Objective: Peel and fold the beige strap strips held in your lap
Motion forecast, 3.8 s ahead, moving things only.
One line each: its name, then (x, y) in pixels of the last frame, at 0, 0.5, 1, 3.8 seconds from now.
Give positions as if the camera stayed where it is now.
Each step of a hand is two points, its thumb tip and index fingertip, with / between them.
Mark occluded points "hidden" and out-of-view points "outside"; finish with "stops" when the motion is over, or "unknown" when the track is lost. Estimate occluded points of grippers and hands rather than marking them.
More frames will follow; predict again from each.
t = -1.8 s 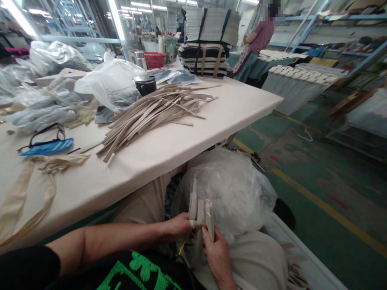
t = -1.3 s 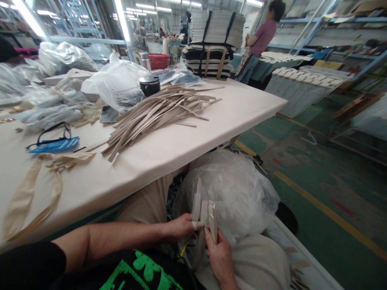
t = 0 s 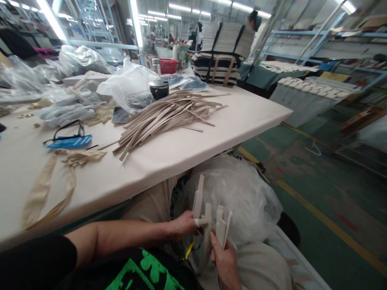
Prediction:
left hand: (209, 222)/(207, 229) (205, 213)/(202, 221) (209, 228)/(203, 231) unknown
right hand: (211, 233)/(211, 249) (208, 232)/(206, 232) (208, 230)/(208, 237) unknown

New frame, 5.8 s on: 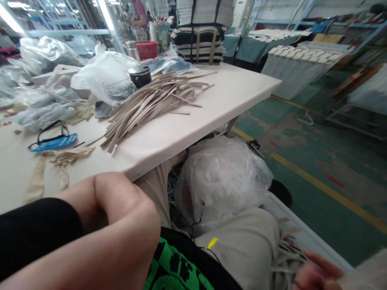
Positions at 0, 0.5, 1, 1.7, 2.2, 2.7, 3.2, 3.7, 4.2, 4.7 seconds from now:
bundle of beige strap strips: hidden (259, 221) (257, 214) (222, 199) (240, 197) (233, 195) (226, 192) (266, 176) (257, 160) (219, 207)
clear plastic sleeve: hidden hidden hidden (203, 198) (206, 197) (191, 217) (207, 201) (224, 189) (215, 191) (201, 190)

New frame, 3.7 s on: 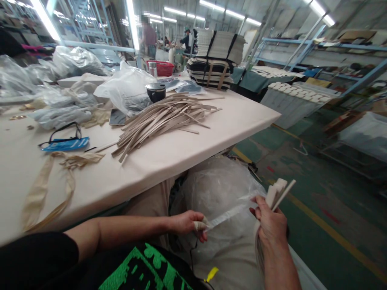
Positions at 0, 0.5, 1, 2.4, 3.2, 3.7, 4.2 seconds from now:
bundle of beige strap strips: (270, 206) (263, 189) (221, 233) (216, 235) (215, 230) (211, 229) (210, 225)
clear plastic sleeve: (229, 214) (219, 215) (203, 212) (201, 208) (203, 212) (188, 204) (191, 205)
single beige strap strip: hidden hidden hidden (205, 230) (208, 229) (196, 215) (197, 218)
left hand: (209, 228)/(206, 232) (208, 241)/(201, 244) (207, 209)/(206, 214) (205, 203)/(203, 208) (209, 216)/(206, 220) (198, 213)/(199, 219) (198, 215)/(199, 222)
right hand: (255, 193)/(256, 197) (248, 186)/(247, 188) (209, 228)/(208, 232) (208, 235)/(205, 248) (209, 226)/(207, 235) (204, 228)/(202, 234) (204, 226)/(203, 233)

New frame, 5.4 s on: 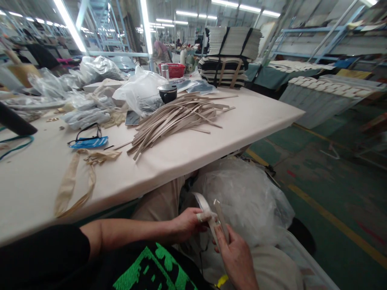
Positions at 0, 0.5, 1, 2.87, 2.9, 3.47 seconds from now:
bundle of beige strap strips: (223, 226) (225, 233) (240, 255) (302, 265) (281, 251) (238, 216)
clear plastic sleeve: (202, 206) (200, 202) (202, 209) (213, 213) (212, 214) (215, 217)
single beige strap strip: (210, 220) (212, 224) (217, 235) (212, 236) (210, 234) (215, 226)
left hand: (211, 214)/(213, 220) (209, 209)/(210, 213) (207, 210)/(208, 214) (218, 208)/(218, 209) (218, 209)/(218, 211) (219, 217)/(221, 219)
right hand: (217, 228)/(215, 235) (218, 234)/(216, 241) (228, 254)/(227, 264) (261, 245)/(253, 232) (255, 240)/(248, 229) (224, 210)/(222, 215)

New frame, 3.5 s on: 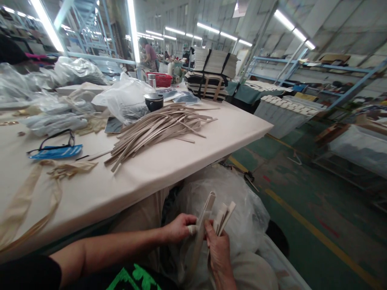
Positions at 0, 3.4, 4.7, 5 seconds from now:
bundle of beige strap strips: (220, 226) (275, 284) (243, 234) (252, 231)
clear plastic sleeve: hidden (214, 215) (219, 242) (220, 244)
left hand: (202, 229)/(204, 231) (213, 221)/(208, 228) (215, 251)/(213, 255) (209, 247)/(209, 255)
right hand: (207, 221)/(205, 226) (257, 278)/(242, 270) (227, 229)/(227, 232) (236, 221)/(237, 225)

